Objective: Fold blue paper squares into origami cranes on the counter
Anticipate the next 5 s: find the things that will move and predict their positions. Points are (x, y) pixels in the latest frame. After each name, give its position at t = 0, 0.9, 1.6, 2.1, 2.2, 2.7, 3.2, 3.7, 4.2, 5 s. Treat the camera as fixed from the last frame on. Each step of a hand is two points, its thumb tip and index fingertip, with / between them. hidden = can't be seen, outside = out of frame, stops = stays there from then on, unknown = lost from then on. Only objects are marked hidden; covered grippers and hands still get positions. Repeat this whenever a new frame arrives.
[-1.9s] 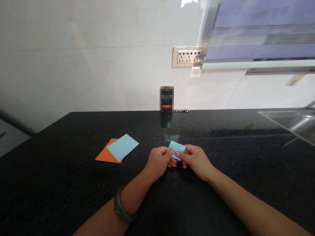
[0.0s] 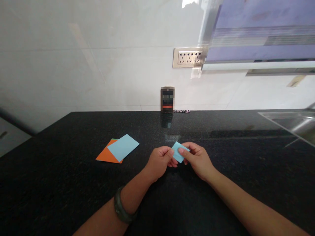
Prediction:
folded light blue origami paper: (179, 151) (177, 155) (176, 155) (173, 157) (173, 157) (172, 158) (171, 159) (172, 159) stops
left hand: (176, 149)/(177, 158) (177, 152)/(174, 149) (173, 149)/(175, 147) (172, 148)/(174, 148) (171, 149)/(174, 148) (172, 148)/(174, 149) (172, 149)/(172, 150) (174, 149)/(173, 149) (170, 143)/(174, 148) (175, 151)/(176, 149)
right hand: (180, 149)/(179, 152) (181, 152)/(180, 145) (180, 152)/(176, 147) (181, 159)/(171, 156) (181, 160)/(171, 157) (178, 160)/(170, 157) (178, 162)/(169, 161) (174, 157)/(180, 163) (176, 156)/(182, 163) (177, 156)/(181, 165)

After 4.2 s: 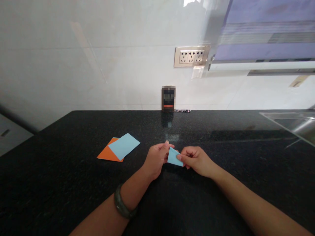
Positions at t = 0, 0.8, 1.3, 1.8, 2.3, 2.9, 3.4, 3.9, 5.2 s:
folded light blue origami paper: (175, 157) (175, 158) (174, 160) (174, 161) (177, 159) (180, 153) (181, 155) (178, 160) (177, 148)
left hand: (171, 143)/(175, 148) (176, 151)/(177, 149) (176, 150)/(176, 151) (176, 150)/(176, 152) (176, 149)/(178, 147) (177, 156)/(179, 152) (177, 154)/(181, 155) (175, 149)/(180, 149) (172, 147)/(174, 146)
right hand: (177, 156)/(183, 163) (178, 156)/(182, 165) (177, 159)/(180, 167) (176, 161)/(180, 168) (177, 154)/(179, 160) (181, 149)/(181, 156) (181, 149)/(182, 157) (178, 155)/(182, 163) (181, 153)/(178, 152)

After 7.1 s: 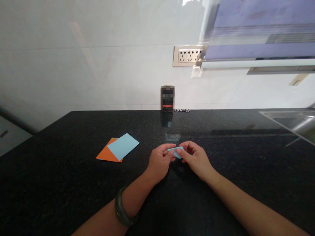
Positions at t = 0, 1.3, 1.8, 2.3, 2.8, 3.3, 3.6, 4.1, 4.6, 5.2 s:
folded light blue origami paper: (177, 152) (175, 153) (180, 164) (180, 159) (177, 155) (178, 148) (181, 156) (179, 152) (178, 155) (180, 160)
left hand: (176, 150)/(176, 146) (167, 142)/(169, 142) (180, 156)/(179, 165) (179, 156)/(179, 165) (178, 153)/(179, 156) (182, 159)/(174, 147) (180, 152)/(181, 154) (181, 153)/(175, 151) (178, 152)/(177, 152) (180, 156)/(178, 155)
right hand: (177, 150)/(179, 149) (174, 153)/(178, 157) (176, 154)/(178, 154) (178, 149)/(181, 154) (176, 153)/(181, 161) (183, 149)/(183, 150) (186, 151)/(186, 153) (180, 152)/(180, 153) stops

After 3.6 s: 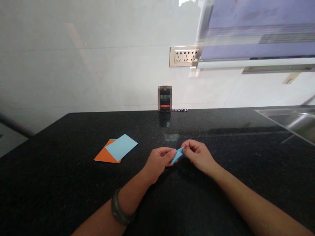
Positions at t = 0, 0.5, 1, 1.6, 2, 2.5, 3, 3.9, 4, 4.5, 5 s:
folded light blue origami paper: (178, 155) (176, 151) (175, 154) (177, 159) (176, 157) (176, 157) (174, 160) (175, 157) (174, 156) (175, 156) (178, 159)
left hand: (177, 151)/(178, 153) (178, 152)/(172, 150) (175, 150)/(174, 151) (177, 155)/(175, 154) (175, 151)/(176, 153) (176, 153)/(177, 153) (174, 151)/(174, 159) (176, 157)/(175, 163) stops
right hand: (183, 150)/(183, 152) (176, 151)/(177, 152) (177, 152)/(178, 153) (178, 153)/(178, 153) (180, 153)/(177, 157) (177, 152)/(177, 154) (175, 155)/(178, 158) (175, 153)/(177, 157) (176, 152)/(176, 151) (177, 153)/(179, 160) (178, 150)/(182, 159)

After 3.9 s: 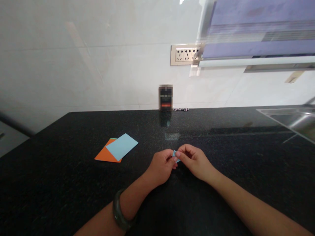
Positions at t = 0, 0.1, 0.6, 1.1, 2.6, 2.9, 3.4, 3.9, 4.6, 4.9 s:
left hand: (177, 157)/(176, 164) (177, 157)/(176, 164) (178, 157)/(175, 165) (178, 157)/(177, 164) (174, 148)/(180, 154) (178, 154)/(176, 151) (177, 154)/(173, 154) (177, 151)/(177, 154) (175, 152)/(176, 155) (176, 153)/(176, 158)
right hand: (176, 153)/(178, 157) (177, 152)/(177, 152) (179, 153)/(181, 160) (179, 151)/(183, 159) (179, 150)/(181, 151) (178, 151)/(180, 153) (179, 153)/(178, 153) (181, 152)/(179, 154) (177, 153)/(177, 155) (177, 154)/(178, 157)

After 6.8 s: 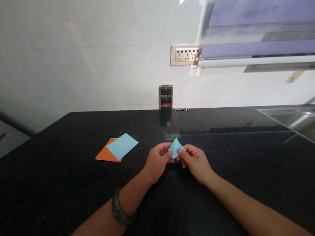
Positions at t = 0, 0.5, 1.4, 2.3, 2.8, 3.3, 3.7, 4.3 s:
left hand: (176, 152)/(176, 146) (172, 147)/(173, 149) (171, 147)/(174, 146) (175, 149)/(178, 146) (170, 147)/(174, 146) stops
right hand: (177, 149)/(179, 157) (181, 148)/(181, 148) (182, 148)/(176, 140) (184, 146)/(182, 147) (183, 147)/(178, 139) (184, 147)/(178, 142) (182, 147)/(181, 148) (181, 148)/(178, 152)

